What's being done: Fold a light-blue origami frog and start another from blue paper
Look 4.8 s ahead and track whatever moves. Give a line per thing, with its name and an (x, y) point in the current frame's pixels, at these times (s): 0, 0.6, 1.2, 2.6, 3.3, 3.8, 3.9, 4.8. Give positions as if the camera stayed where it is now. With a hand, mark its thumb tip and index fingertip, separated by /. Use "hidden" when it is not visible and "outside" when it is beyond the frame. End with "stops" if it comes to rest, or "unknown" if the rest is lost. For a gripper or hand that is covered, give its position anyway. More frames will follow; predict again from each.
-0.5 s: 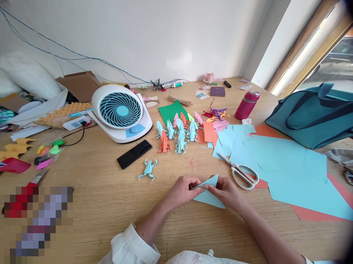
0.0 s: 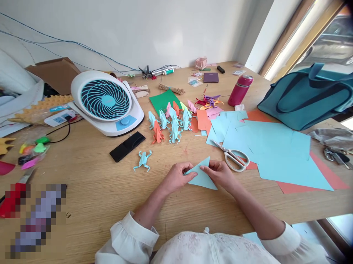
light-blue folded paper triangle: (202, 175) (202, 172) (204, 168) (199, 164) (195, 177) (191, 175) (192, 175) (194, 178)
left hand: (197, 174)/(193, 177) (197, 173)/(191, 178) (191, 166)/(186, 171) (184, 157)/(188, 163) (191, 171)/(198, 168) (186, 170)/(187, 166) (187, 170)/(183, 175) (196, 175)/(191, 178)
right hand: (201, 167)/(203, 174) (199, 171)/(199, 174) (203, 167)/(207, 173) (209, 159)/(208, 171) (201, 169)/(211, 179) (201, 177)/(205, 177) (201, 179)/(205, 182) (210, 190)/(200, 186)

